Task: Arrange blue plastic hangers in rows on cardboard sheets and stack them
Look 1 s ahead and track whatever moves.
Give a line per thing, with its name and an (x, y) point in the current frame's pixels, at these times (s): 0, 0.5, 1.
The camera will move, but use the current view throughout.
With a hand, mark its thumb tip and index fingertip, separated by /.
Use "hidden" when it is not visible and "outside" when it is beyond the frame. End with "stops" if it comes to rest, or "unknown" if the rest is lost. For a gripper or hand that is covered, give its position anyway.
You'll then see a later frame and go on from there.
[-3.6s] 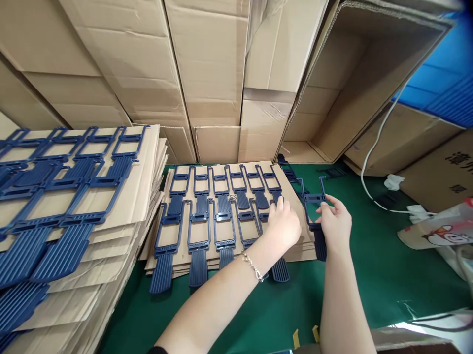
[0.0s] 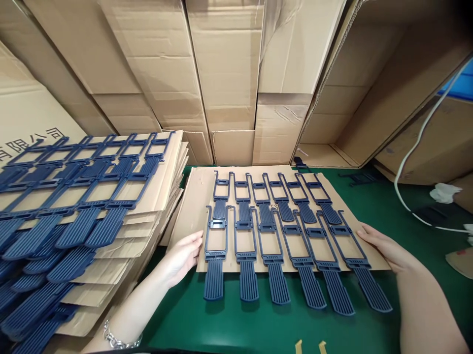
blue plastic hanger: (356, 262) (369, 263) (420, 251)
cardboard sheet with rows of blue hangers: (282, 219) (279, 224) (270, 198)
left hand: (207, 241)/(208, 229) (210, 240)/(211, 224) (157, 203)/(169, 188)
right hand: (355, 229)/(349, 223) (364, 224)/(358, 216) (383, 198)/(377, 185)

